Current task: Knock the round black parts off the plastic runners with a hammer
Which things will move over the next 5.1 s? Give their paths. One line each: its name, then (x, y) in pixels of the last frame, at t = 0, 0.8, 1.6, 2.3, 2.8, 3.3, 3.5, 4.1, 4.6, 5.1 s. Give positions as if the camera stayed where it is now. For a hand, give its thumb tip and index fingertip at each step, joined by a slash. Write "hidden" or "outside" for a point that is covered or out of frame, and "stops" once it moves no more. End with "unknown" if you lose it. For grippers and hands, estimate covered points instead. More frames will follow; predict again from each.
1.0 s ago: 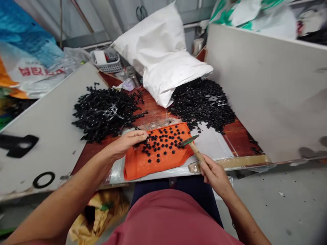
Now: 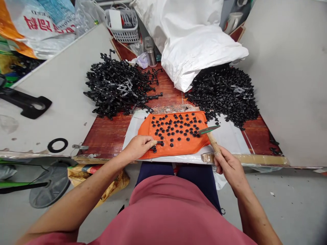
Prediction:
green-headed hammer with wooden handle: (215, 145) (212, 144) (180, 146) (177, 147) (178, 145) (176, 153) (177, 155) (178, 156) (178, 155) (177, 151)
black plastic runner: (157, 144) (157, 145) (157, 146) (155, 147) (148, 146) (150, 142) (148, 138) (151, 138) stops
left hand: (157, 142)/(151, 149) (157, 143)/(151, 150) (157, 143)/(152, 151) (153, 146)/(154, 148) (137, 142)/(137, 146) (152, 143)/(148, 146) (147, 137)/(144, 144) (150, 135)/(146, 144) (151, 135)/(143, 142) (150, 135)/(143, 142)
right hand: (215, 152)/(210, 146) (214, 152)/(209, 146) (188, 157)/(180, 142) (186, 156)/(179, 142) (187, 155)/(181, 142) (186, 162)/(178, 148) (187, 165)/(180, 151) (188, 166)/(181, 153) (188, 165)/(180, 150) (187, 160)/(179, 147)

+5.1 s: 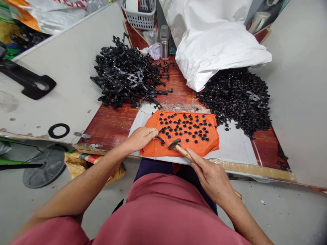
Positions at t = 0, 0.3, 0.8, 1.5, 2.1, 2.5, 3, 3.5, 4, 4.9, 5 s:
green-headed hammer with wooden handle: (185, 153) (185, 152) (184, 150) (177, 135) (179, 126) (190, 139) (197, 147) (195, 147) (185, 138) (182, 141) (186, 138)
black plastic runner: (158, 136) (159, 136) (159, 136) (158, 137) (157, 135) (160, 137) (164, 141) stops
left hand: (159, 133)/(150, 139) (160, 133)/(151, 140) (159, 133)/(151, 140) (158, 134)/(150, 140) (158, 132)/(149, 139) (160, 133)/(152, 141) (165, 137)/(156, 145) (166, 138)/(157, 146) (165, 138)/(162, 145) (165, 137)/(158, 145) (165, 137)/(157, 145)
right hand: (194, 164)/(187, 149) (194, 163)/(187, 148) (195, 161)/(187, 147) (185, 144)/(179, 128) (189, 139)/(183, 122) (198, 152)/(194, 136) (205, 161)/(200, 145) (204, 160)/(199, 144) (194, 153)/(187, 136) (193, 153)/(187, 137) (195, 151)/(190, 134)

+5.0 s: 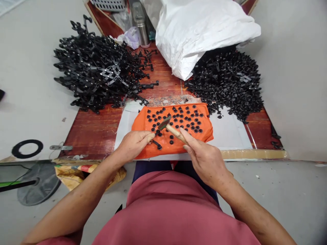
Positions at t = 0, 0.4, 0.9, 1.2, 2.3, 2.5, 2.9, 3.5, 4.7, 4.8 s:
green-headed hammer with wooden handle: (177, 134) (187, 140) (195, 145) (194, 154) (191, 152) (191, 152) (192, 152) (195, 147) (188, 147) (193, 145)
black plastic runner: (155, 140) (150, 138) (147, 150) (158, 153) (167, 151) stops
left hand: (155, 136)/(147, 146) (151, 132)/(154, 143) (156, 145)/(154, 158) (159, 152)/(161, 161) (166, 146)/(161, 156) (166, 146)/(162, 155) (168, 146)/(162, 155) (168, 144)/(162, 152) stops
right hand: (188, 147)/(180, 129) (197, 154)/(191, 136) (203, 158)/(197, 142) (203, 166)/(198, 150) (198, 163)/(194, 148) (198, 164)/(194, 148) (199, 164)/(194, 148) (204, 161)/(197, 142) (204, 159)/(194, 142) (205, 159)/(198, 141)

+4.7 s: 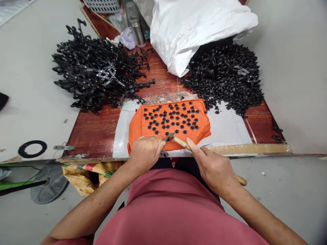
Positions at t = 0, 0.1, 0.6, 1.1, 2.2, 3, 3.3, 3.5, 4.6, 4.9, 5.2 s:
green-headed hammer with wooden handle: (183, 144) (187, 141) (199, 137) (215, 148) (192, 152) (179, 139) (180, 139) (180, 138) (177, 147) (190, 142) (187, 144)
black plastic runner: (164, 148) (164, 147) (163, 148) (158, 142) (162, 143) (162, 144) (162, 144) (162, 145) (149, 139) (139, 145) (137, 144)
left hand: (163, 142)/(158, 149) (163, 142)/(158, 149) (163, 143)/(158, 151) (160, 135)/(155, 147) (161, 135)/(156, 145) (162, 137)/(157, 144) (162, 137)/(157, 144) (161, 138)/(157, 146) (152, 140)/(153, 134) (142, 143)/(144, 139) (137, 138)/(140, 135)
right hand: (200, 155)/(188, 138) (200, 155)/(191, 136) (204, 151)/(202, 132) (216, 160)/(210, 151) (198, 163)/(193, 153) (195, 150)/(185, 133) (194, 150)/(185, 134) (193, 149)/(185, 133) (172, 160)/(171, 160) (185, 152)/(182, 148) (183, 154)/(180, 150)

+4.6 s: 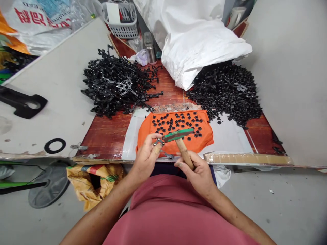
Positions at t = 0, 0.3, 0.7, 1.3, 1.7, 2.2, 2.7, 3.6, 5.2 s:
green-headed hammer with wooden handle: (184, 151) (195, 148) (192, 150) (186, 151) (177, 156) (178, 156) (172, 132) (177, 133) (222, 144)
black plastic runner: (159, 142) (149, 148) (147, 146) (146, 134) (152, 138) (153, 139) (154, 140) (144, 140) hidden
left hand: (162, 143)/(162, 138) (151, 146)/(152, 142) (147, 142)/(150, 139) (147, 125)/(147, 127) (154, 128)/(151, 130) (153, 131)/(152, 132) (151, 132)/(153, 131) (147, 132)/(144, 137) (91, 52)/(85, 41)
right hand: (179, 162)/(178, 163) (191, 157)/(187, 153) (189, 159)/(185, 155) (186, 159)/(182, 155) (183, 164)/(177, 157) (183, 164)/(177, 156) (181, 141)/(174, 126) (185, 145)/(179, 129) (226, 154)/(219, 145)

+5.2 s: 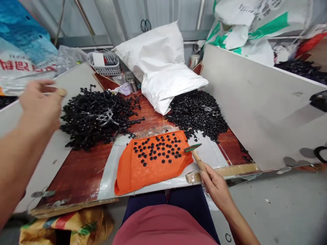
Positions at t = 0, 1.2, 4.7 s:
green-headed hammer with wooden handle: (199, 161) (202, 160) (164, 181)
left hand: (69, 95)/(64, 88) (164, 144)/(165, 138) unknown
right hand: (202, 171)/(198, 162) (203, 170)/(198, 163) (151, 205)/(159, 195)

